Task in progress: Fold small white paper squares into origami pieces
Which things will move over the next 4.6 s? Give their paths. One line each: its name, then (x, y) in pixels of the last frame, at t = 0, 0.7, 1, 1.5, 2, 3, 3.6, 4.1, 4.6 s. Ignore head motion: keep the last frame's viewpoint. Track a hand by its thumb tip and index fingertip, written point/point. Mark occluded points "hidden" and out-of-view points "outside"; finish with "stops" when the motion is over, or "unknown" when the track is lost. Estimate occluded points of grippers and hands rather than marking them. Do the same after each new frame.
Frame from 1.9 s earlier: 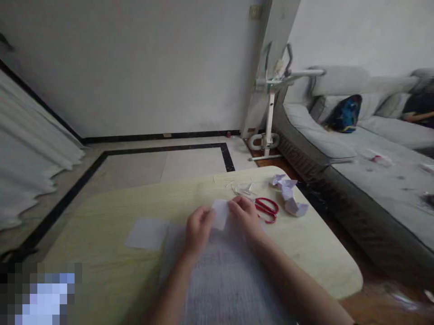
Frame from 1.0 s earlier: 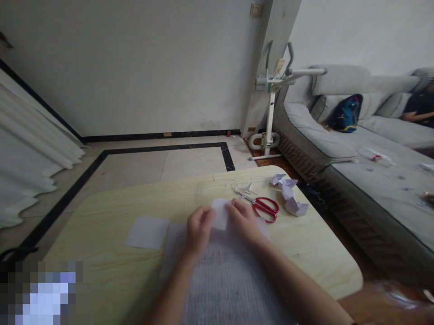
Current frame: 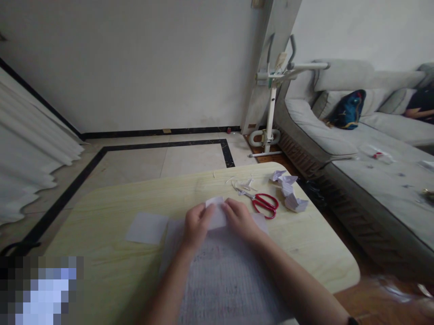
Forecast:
small white paper square: (217, 212) (214, 209) (210, 206) (214, 209) (213, 209) (216, 210) (211, 205) (214, 207) (219, 212)
left hand: (215, 206)/(213, 216) (211, 204)/(205, 220) (205, 201)/(204, 214) (211, 204)/(205, 219) (210, 203)/(204, 219) (213, 204)/(209, 216) (206, 201)/(203, 216) (211, 203)/(208, 216) (218, 206)/(217, 213)

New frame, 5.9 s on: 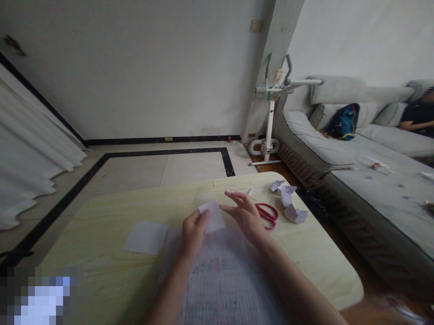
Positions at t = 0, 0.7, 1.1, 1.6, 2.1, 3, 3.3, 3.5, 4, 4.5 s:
small white paper square: (212, 216) (196, 209) (197, 210) (199, 211) (213, 218) (214, 216) (215, 216) (217, 216) stops
left hand: (211, 211)/(212, 215) (200, 207)/(197, 215) (201, 207)/(199, 214) (202, 208)/(200, 216) (214, 212)/(214, 213) (216, 214)/(218, 212) (219, 217)/(220, 212) (217, 216)/(219, 213) (219, 215)/(221, 215) (216, 214)/(218, 215)
right hand: (235, 209)/(235, 197) (276, 192)/(236, 186) (268, 197)/(234, 204) (268, 192)/(256, 216) (225, 215)/(222, 204) (219, 221)/(218, 218) (223, 214)/(221, 219) (224, 211)/(224, 217) stops

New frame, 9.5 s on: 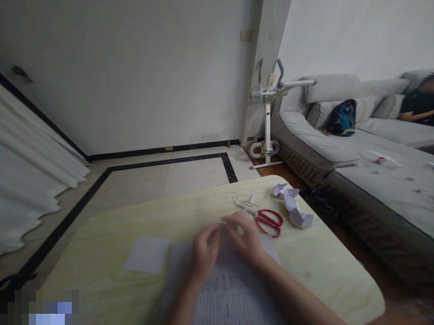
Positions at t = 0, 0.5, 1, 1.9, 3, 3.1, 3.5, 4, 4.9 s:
left hand: (220, 229)/(225, 227) (218, 227)/(220, 220) (219, 227)/(220, 220) (219, 227)/(220, 220) (217, 226)/(217, 219) (217, 226)/(217, 218) (216, 225)/(216, 217) (218, 227)/(216, 218) (218, 225)/(219, 222)
right hand: (227, 226)/(221, 221) (228, 226)/(219, 223) (227, 225)/(222, 222) (226, 220)/(223, 223) (226, 219)/(231, 230) (226, 219)/(230, 230) (224, 221)/(228, 232) (225, 222)/(231, 233) (224, 225)/(225, 235)

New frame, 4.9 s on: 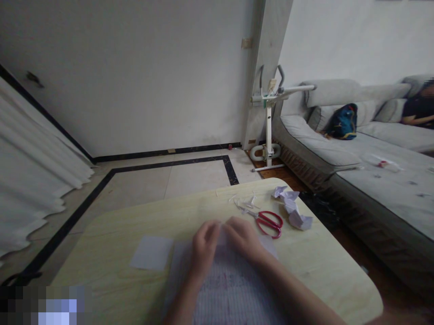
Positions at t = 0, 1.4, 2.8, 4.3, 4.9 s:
left hand: (219, 225)/(221, 223) (216, 224)/(218, 227) (218, 228)/(217, 241) stops

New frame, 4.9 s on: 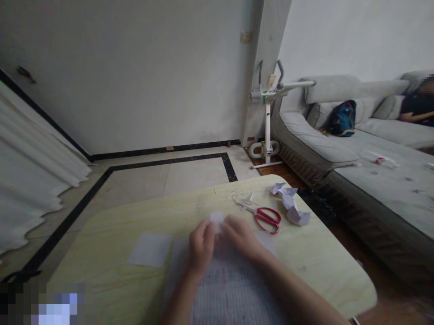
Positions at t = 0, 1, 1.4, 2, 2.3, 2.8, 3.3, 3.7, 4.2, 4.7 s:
small white paper square: (218, 222) (217, 227) (221, 229) (216, 227) (219, 225) (218, 222) (221, 233) (224, 239) (222, 236) (223, 229)
left hand: (214, 224)/(215, 236) (213, 222)/(214, 226) (218, 224)/(219, 230) (213, 222)/(213, 228) (215, 222)/(215, 229) (215, 222)/(212, 235) (216, 226)/(213, 239) (220, 229)/(214, 243) (218, 227)/(218, 239) (221, 226)/(224, 227)

